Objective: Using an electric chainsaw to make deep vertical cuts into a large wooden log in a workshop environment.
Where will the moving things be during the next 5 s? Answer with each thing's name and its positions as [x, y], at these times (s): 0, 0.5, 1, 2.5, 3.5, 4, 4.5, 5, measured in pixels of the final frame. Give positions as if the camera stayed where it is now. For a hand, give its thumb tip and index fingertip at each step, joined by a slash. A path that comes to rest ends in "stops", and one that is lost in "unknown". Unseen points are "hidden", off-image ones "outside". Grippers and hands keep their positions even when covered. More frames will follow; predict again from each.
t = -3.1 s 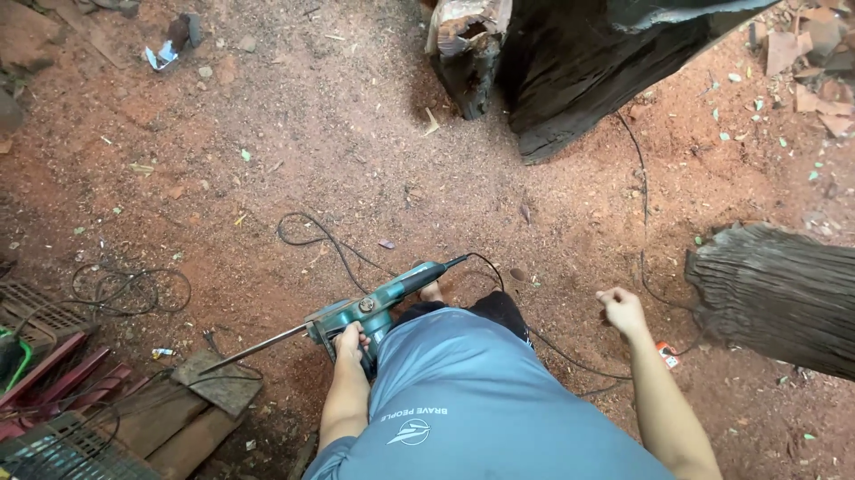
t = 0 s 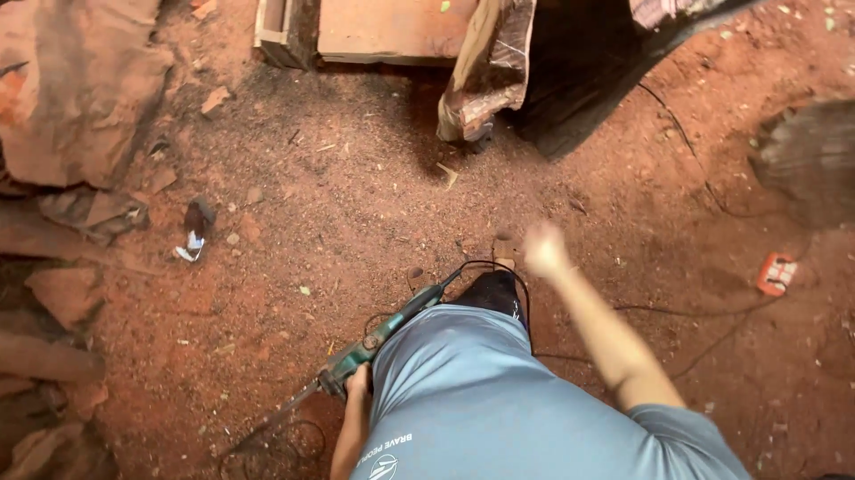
teal electric chainsaw: [353, 363] [355, 324] [376, 327] [347, 365] [335, 335] [295, 348] [309, 334] [329, 349]
left hand: [379, 358]/[366, 373] [364, 337]/[361, 342] [384, 342]/[381, 349] [359, 375]/[356, 382] [341, 348]/[330, 353] [304, 361]/[301, 369] [325, 344]/[327, 357] [345, 358]/[346, 367]
right hand: [537, 243]/[540, 241] [541, 305]/[540, 305] [546, 337]/[545, 339] [544, 361]/[543, 362] [550, 308]/[533, 312] [649, 100]/[598, 72] [677, 36]/[645, 11] [673, 41]/[635, 14]

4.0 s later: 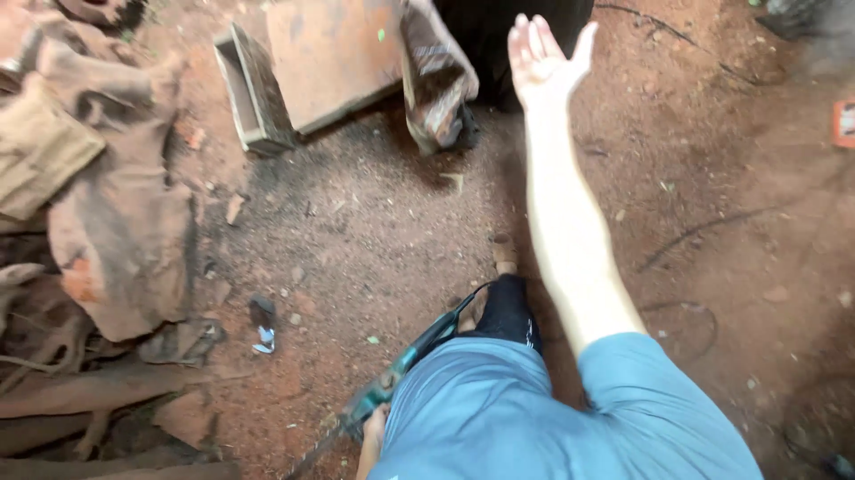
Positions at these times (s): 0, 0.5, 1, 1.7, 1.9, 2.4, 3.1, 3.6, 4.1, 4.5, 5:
teal electric chainsaw: [377, 395] [383, 377] [406, 385] [422, 400] [422, 395] [427, 396] [459, 419] [467, 414] [499, 365] [553, 323] [596, 270]
left hand: [389, 404]/[390, 412] [401, 382]/[407, 393] [425, 388]/[428, 397] [441, 398]/[444, 408] [442, 397]/[445, 403] [447, 396]/[448, 401] [475, 424]/[477, 432] [481, 419]/[480, 429] [508, 372]/[509, 378] [548, 316]/[565, 333] [580, 266]/[604, 280]
right hand: [593, 25]/[536, 23] outside outside outside outside outside [610, 347]/[604, 351] [631, 346]/[637, 353] [684, 321]/[681, 318] [793, 337]/[782, 328] [793, 221]/[781, 216]

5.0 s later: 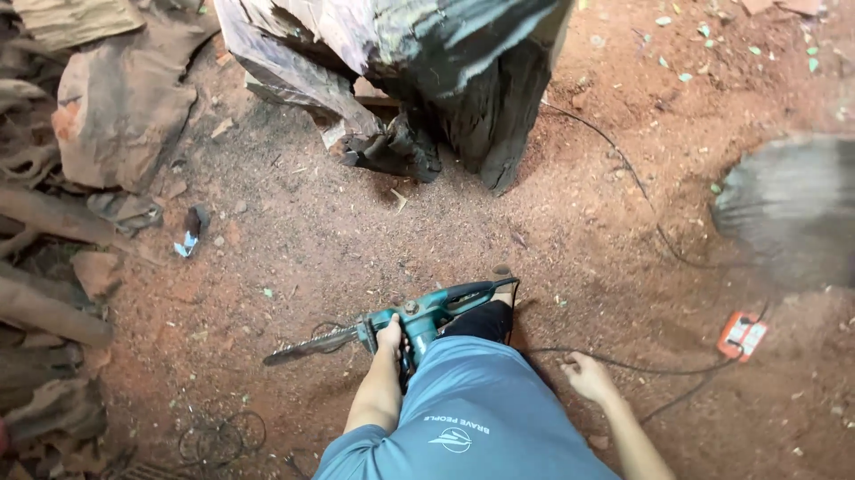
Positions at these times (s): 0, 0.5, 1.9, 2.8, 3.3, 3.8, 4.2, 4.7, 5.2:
teal electric chainsaw: [403, 320] [435, 280] [586, 149] [578, 144] [564, 142] [563, 143] [567, 143] [570, 147] [579, 156]
left hand: [395, 311]/[404, 331] [444, 280]/[434, 289] [521, 166]/[517, 200] [525, 163]/[506, 199] [486, 172]/[485, 195] [486, 176]/[483, 194] [493, 178]/[491, 195] [496, 182]/[494, 201] [507, 189]/[504, 209]
right hand: [562, 364]/[565, 357] [545, 286]/[545, 251] [678, 153]/[652, 206] [663, 146]/[646, 195] [659, 141]/[642, 192] [660, 137]/[644, 189] [663, 139]/[646, 190] [664, 143]/[646, 193] [672, 149]/[654, 198]

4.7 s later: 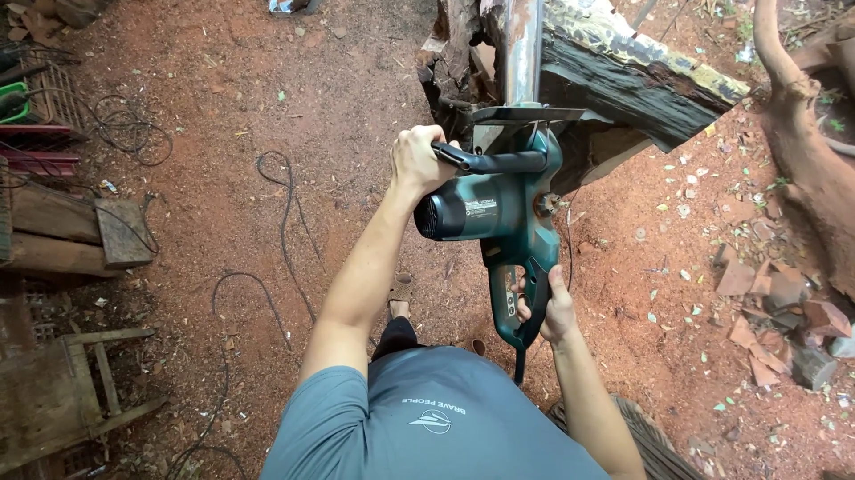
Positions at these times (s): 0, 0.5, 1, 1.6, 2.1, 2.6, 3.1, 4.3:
teal electric chainsaw: [513, 193] [510, 204] [511, 215] [512, 221] [523, 194] [523, 186] [523, 182] [515, 192]
left hand: [453, 146]/[439, 156] [452, 157]/[438, 166] [450, 174]/[435, 183] [453, 181]/[438, 192] [462, 151]/[446, 160] [460, 142]/[449, 150] [457, 140]/[453, 142] [450, 150]/[442, 157]
right hand: [560, 267]/[519, 282] [559, 274]/[519, 290] [557, 286]/[518, 301] [565, 289]/[526, 306] [579, 268]/[536, 286] [578, 261]/[535, 279] [578, 255]/[533, 276] [568, 261]/[523, 279]

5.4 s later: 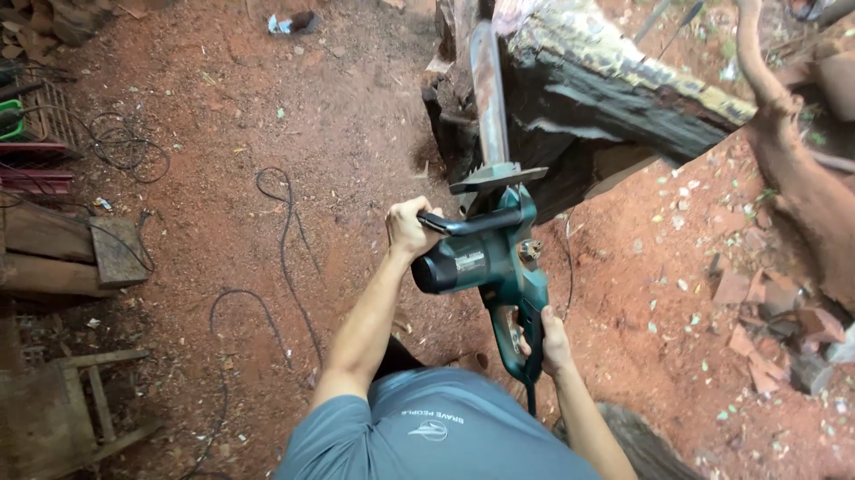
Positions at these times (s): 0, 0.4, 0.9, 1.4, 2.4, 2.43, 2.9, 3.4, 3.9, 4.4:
teal electric chainsaw: [500, 245] [464, 220] [455, 213] [462, 212] [462, 209] [461, 208] [461, 208] [460, 208] [456, 213] [426, 221]
left hand: [438, 213]/[426, 222] [421, 172]/[404, 177] [407, 157]/[392, 161] [413, 159]/[399, 162] [413, 158]/[401, 160] [413, 158]/[401, 160] [412, 159]/[401, 162] [412, 161]/[401, 164] [409, 167]/[399, 171] [379, 175]/[366, 177]
right hand: [547, 305]/[515, 334] [489, 289]/[455, 297] [481, 288]/[448, 293] [497, 281]/[456, 291] [498, 279]/[458, 289] [498, 279]/[458, 289] [495, 279]/[458, 287] [494, 278]/[454, 285] [488, 278]/[451, 290] [415, 303]/[417, 313]

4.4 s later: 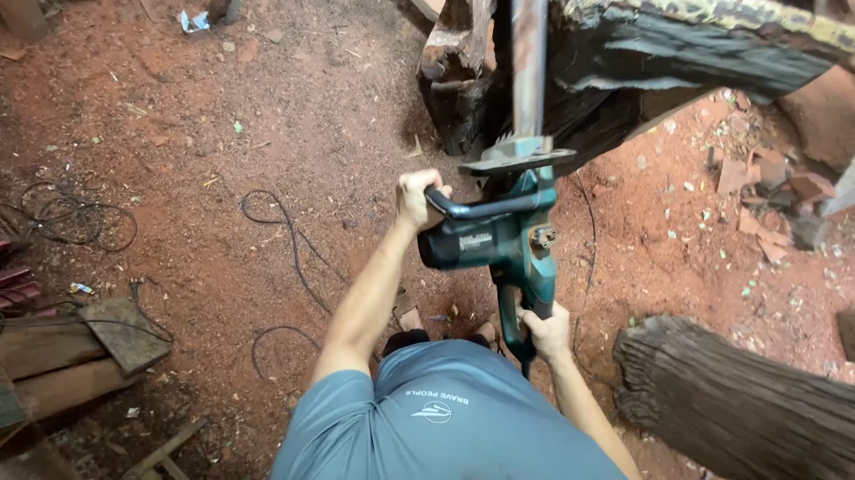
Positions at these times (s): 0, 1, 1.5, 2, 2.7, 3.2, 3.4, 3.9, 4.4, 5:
teal electric chainsaw: [514, 224] [487, 183] [475, 167] [467, 169] [463, 175] [461, 175] [459, 177] [455, 177] [441, 186] [404, 176]
left hand: [453, 191]/[439, 197] [514, 181]/[494, 178] [489, 172]/[473, 168] [480, 176]/[466, 170] [476, 175]/[462, 170] [472, 176]/[460, 169] [468, 175]/[458, 165] [460, 178]/[453, 168] [441, 186]/[434, 180] [394, 189]/[400, 161]
right hand: [520, 306]/[527, 315] [467, 266]/[474, 264] [450, 256]/[455, 254] [440, 257]/[446, 253] [436, 261]/[440, 257] [433, 260]/[437, 256] [430, 262]/[435, 257] [427, 262]/[429, 259] [417, 268]/[422, 270] [367, 252]/[380, 249]

